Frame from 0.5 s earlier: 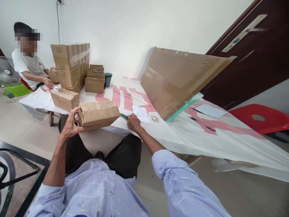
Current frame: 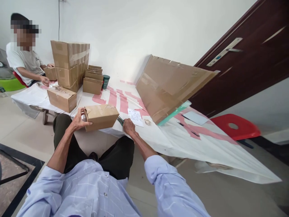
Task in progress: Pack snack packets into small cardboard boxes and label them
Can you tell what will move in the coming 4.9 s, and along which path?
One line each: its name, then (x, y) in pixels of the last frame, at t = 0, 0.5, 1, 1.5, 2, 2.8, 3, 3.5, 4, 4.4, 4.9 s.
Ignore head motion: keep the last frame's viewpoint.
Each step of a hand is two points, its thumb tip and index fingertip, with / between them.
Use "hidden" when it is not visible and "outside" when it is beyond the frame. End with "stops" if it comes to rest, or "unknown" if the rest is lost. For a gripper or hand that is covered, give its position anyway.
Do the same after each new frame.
small brown cardboard box: (101, 117) (103, 118) (103, 120) (103, 120) (98, 118) (98, 117) (98, 117) (99, 118) (101, 115) (102, 115) (98, 109)
green utility knife: (121, 121) (128, 109) (104, 113) (103, 113) (136, 106) (128, 119) (126, 122) stops
left hand: (91, 124)/(86, 111) (92, 126)/(88, 114) (92, 129)/(91, 114) (93, 129)/(92, 114) (86, 129)/(85, 111) (88, 130)/(88, 108) (88, 130)/(87, 109) (90, 128)/(88, 108) (92, 124)/(87, 106) (94, 122)/(90, 104) (93, 115)/(86, 99)
right hand: (125, 122)/(123, 123) (126, 111)/(126, 110) (107, 114)/(105, 113) (107, 114)/(107, 113) (136, 109)/(135, 109) (100, 121)/(98, 116) (100, 116)/(98, 119) (103, 114)/(100, 116) (109, 115)/(107, 119) (133, 110)/(129, 115) (155, 112)/(156, 115)

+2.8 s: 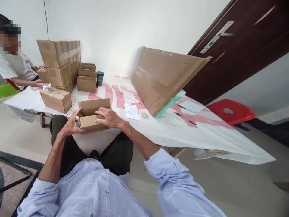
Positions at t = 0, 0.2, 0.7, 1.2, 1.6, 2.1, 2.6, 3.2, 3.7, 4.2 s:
small brown cardboard box: (94, 116) (94, 116) (94, 117) (96, 114) (98, 113) (93, 108) (93, 108) (94, 108) (100, 110) (100, 109)
left hand: (84, 130)/(82, 108) (85, 130)/(82, 108) (87, 128)/(83, 108) (88, 123)/(82, 106) (90, 121)/(84, 103) (88, 115)/(80, 99) unknown
right hand: (96, 119)/(94, 115) (95, 114)/(93, 118) (98, 112)/(95, 115) (104, 113)/(103, 117) (127, 106)/(123, 111) (151, 106)/(152, 108) (152, 113)/(151, 113) (151, 113)/(151, 112) (145, 116)/(143, 116) (143, 115)/(143, 115)

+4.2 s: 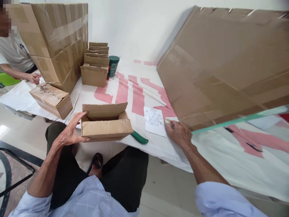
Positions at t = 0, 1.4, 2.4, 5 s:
left hand: (90, 139)/(88, 112) (94, 140)/(93, 113) (89, 135)/(95, 116) unknown
right hand: (167, 125)/(166, 123) (108, 133)/(104, 125) (100, 132)/(100, 138) (175, 114)/(173, 116)

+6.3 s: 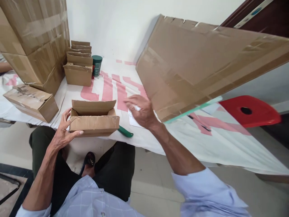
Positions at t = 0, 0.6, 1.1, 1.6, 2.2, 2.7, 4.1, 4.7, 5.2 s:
small brown cardboard box: (94, 119) (93, 123) (94, 125) (96, 120) (96, 120) (96, 120) (93, 111) (75, 91) (77, 83)
green utility knife: (125, 131) (125, 131) (125, 131) (125, 131) (125, 131) (125, 131) (125, 131) (125, 131) (117, 127)
yellow snack packet: hidden (88, 126) (92, 122) (100, 101) (71, 78) (82, 60) (78, 83) hidden hidden
left hand: (83, 132)/(81, 120) (83, 135)/(81, 124) (82, 132)/(81, 124) (70, 118)/(72, 112) (65, 85)/(58, 78) (70, 62)/(71, 66) (74, 84)/(71, 82) (82, 105)/(80, 108) unknown
right hand: (127, 104)/(121, 104) (97, 126)/(96, 129) (99, 126)/(94, 121) (108, 104)/(102, 91) (117, 98)/(116, 90) (92, 70)/(92, 70) (107, 99)/(115, 107) (92, 86)/(93, 88) (120, 128)/(118, 126)

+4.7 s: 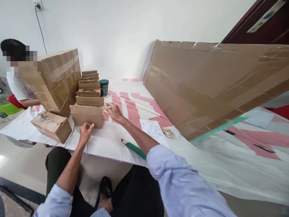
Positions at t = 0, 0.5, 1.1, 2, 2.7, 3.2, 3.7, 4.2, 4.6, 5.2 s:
small brown cardboard box: (88, 113) (89, 104) (90, 97) stops
small brown cardboard box: (51, 126) (51, 126) (51, 126) (51, 126) (51, 126) (83, 133) (104, 138) (109, 139) (108, 138) (114, 138)
small white label sticker: hidden hidden hidden hidden hidden hidden hidden (93, 140) (105, 141) (111, 144)
right hand: (103, 107)/(104, 109) (137, 150)/(135, 147) (135, 152)/(135, 149) (137, 149)/(135, 146) (136, 152)/(135, 149) (136, 152)/(136, 149) (136, 153)/(136, 149) (137, 150)/(137, 147) (118, 145)/(111, 141) (114, 141)/(109, 142)

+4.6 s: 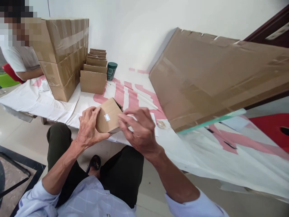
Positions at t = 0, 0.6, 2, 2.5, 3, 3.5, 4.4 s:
small brown cardboard box: (110, 117) (115, 117) (110, 113) (102, 114) (102, 115) (101, 115) (91, 119)
small white label sticker: (107, 118) (114, 119) (146, 110) (152, 113) (149, 110) (145, 110) hidden
left hand: (109, 133)/(103, 108) (116, 134)/(109, 109) (108, 126)/(100, 104) (99, 123)/(88, 103) (98, 124)/(87, 102) (95, 125)/(87, 103) (78, 129)/(76, 122)
right hand: (122, 120)/(116, 116) (117, 117)/(112, 118) (149, 108)/(144, 111) (152, 114)/(152, 115) (150, 111)/(148, 112) (147, 111)/(145, 111) (127, 118)/(125, 115)

